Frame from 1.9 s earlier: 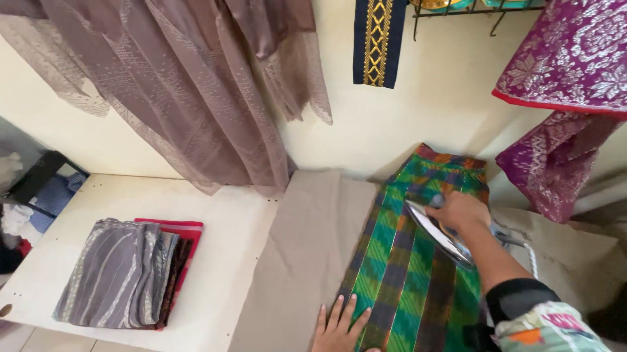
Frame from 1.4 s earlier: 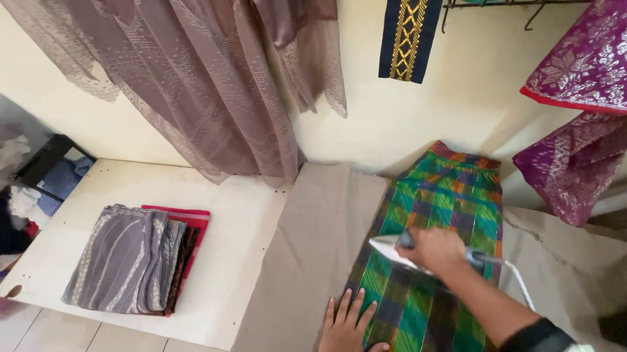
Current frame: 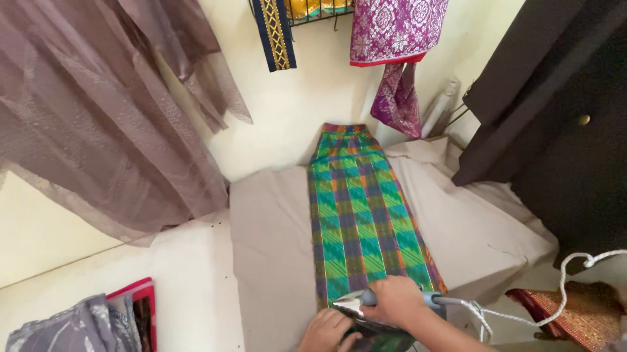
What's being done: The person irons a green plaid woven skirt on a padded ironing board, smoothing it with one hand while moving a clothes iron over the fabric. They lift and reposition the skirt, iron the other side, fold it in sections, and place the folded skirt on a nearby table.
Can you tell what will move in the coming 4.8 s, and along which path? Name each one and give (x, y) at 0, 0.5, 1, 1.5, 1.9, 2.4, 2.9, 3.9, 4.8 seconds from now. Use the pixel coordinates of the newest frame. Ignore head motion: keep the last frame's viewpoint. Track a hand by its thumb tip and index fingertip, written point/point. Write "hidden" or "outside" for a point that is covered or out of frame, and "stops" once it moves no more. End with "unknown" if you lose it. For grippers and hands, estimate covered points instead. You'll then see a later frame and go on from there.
blue-gray clothes iron: (387, 308) (391, 235) (367, 184) (366, 181) (380, 219) (373, 302) (401, 289) (360, 180) (373, 257)
left hand: (359, 336)/(353, 322) (368, 272)/(362, 251) (373, 256)/(364, 239) (378, 254)/(369, 241) (378, 279)/(368, 257) (364, 346)/(360, 340) (367, 332)/(368, 317) (375, 252)/(366, 234) (366, 311)/(354, 281)
right hand: (366, 309)/(382, 299) (373, 227)/(387, 220) (347, 177)/(360, 172) (344, 173)/(356, 166) (359, 209)/(373, 206) (353, 303)/(367, 290) (380, 288)/(399, 279) (340, 172)/(352, 166) (355, 253)/(368, 245)

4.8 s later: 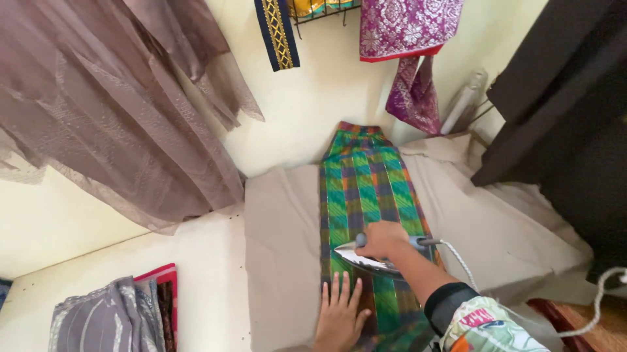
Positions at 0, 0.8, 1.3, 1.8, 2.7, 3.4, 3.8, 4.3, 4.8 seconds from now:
green plaid skirt: (367, 223) (367, 223) (367, 223) (367, 223) (367, 223) (372, 238) (375, 254) (372, 250) (363, 222)
blue-gray clothes iron: (380, 256) (405, 266) (401, 217) (392, 192) (494, 242) (495, 234) stops
left hand: (369, 311)/(358, 280) (368, 315)/(357, 284) (392, 263)/(380, 238) (394, 262)/(382, 242) (356, 336)/(349, 307) (332, 333)/(315, 330) (334, 339)/(330, 347) (313, 282)/(304, 264) (310, 217)/(300, 215)
right hand: (360, 252)/(375, 243) (382, 257)/(401, 252) (381, 194)/(397, 187) (368, 170)/(382, 167) (465, 225)/(481, 202) (437, 312)/(440, 300) (443, 319)/(438, 310) (441, 247)/(435, 235) (404, 183)/(407, 176)

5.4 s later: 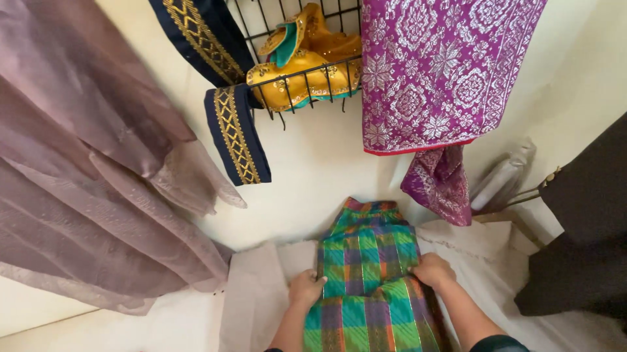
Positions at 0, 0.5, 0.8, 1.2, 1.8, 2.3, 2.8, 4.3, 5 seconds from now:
green plaid skirt: (370, 284) (375, 276) (370, 272) (362, 285) (365, 293) (368, 319) (372, 339) (369, 305) (372, 310)
left hand: (323, 280)/(316, 285) (324, 236)/(325, 235) (319, 222)/(316, 217) (333, 252)/(316, 224) (325, 287)/(314, 270) outside outside (335, 331)/(326, 306) (336, 328)/(326, 304)
right hand: (412, 271)/(420, 269) (418, 224)/(417, 224) (405, 201)/(413, 201) (375, 241)/(364, 217) (378, 228)/(382, 221) (416, 301)/(434, 299) outside (403, 250)/(403, 239) (414, 255)/(421, 250)

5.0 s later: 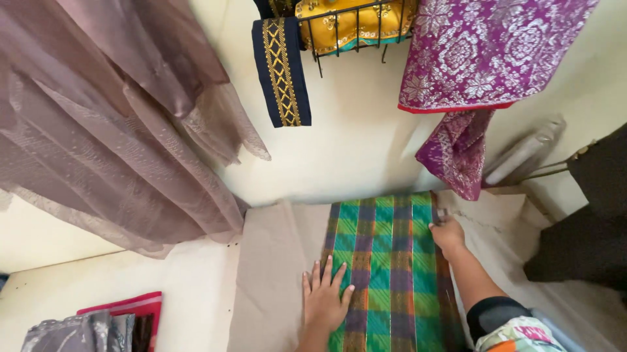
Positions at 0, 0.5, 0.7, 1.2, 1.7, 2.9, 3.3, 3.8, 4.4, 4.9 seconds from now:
green plaid skirt: (387, 274) (391, 297) (393, 303) (389, 288) stops
blue-gray clothes iron: (551, 330) (551, 330) (551, 330) (551, 330) (538, 345) (403, 229) (393, 294) outside outside (442, 271)
left hand: (351, 287)/(342, 264) (342, 351)/(336, 319) outside/(332, 341) outside outside outside/(360, 329) outside outside outside outside/(370, 319)
right hand: (432, 226)/(439, 221) (456, 348)/(459, 348) outside outside (529, 324)/(549, 328) (373, 217)/(393, 214) (361, 282)/(385, 278) outside outside (417, 249)/(438, 251)

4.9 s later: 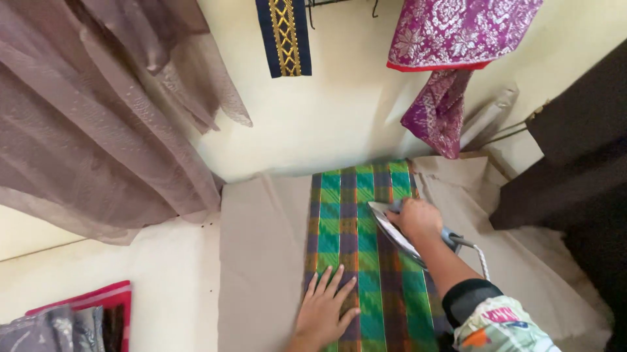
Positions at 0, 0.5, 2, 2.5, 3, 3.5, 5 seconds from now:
blue-gray clothes iron: (411, 233) (398, 185) (408, 294) (387, 195) (380, 191) (380, 259) (514, 247)
left hand: (357, 310)/(352, 279) (353, 312)/(358, 291) (362, 330)/(355, 297) (362, 285)/(353, 257) (364, 302)/(354, 272) (351, 328)/(338, 294) (301, 248)/(297, 232)
right hand: (390, 213)/(408, 214) (378, 167)/(397, 166) (385, 287)/(403, 280) (366, 181)/(383, 180) (357, 173)/(376, 170) (361, 257)/(379, 248) (421, 191)/(426, 193)

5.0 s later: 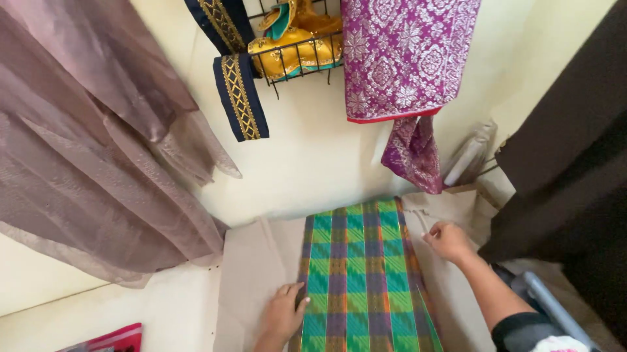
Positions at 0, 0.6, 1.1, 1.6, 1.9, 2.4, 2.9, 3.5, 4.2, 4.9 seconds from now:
green plaid skirt: (362, 279) (367, 268) (368, 254) (379, 288) (377, 312) (380, 336) outside outside outside outside
left hand: (305, 301)/(301, 284) (321, 230)/(320, 223) (313, 199)/(313, 190) outside/(293, 318) outside outside outside outside outside outside
right hand: (427, 237)/(433, 237) (387, 211)/(389, 221) (403, 184)/(401, 185) (464, 319)/(449, 309) outside outside outside outside outside outside

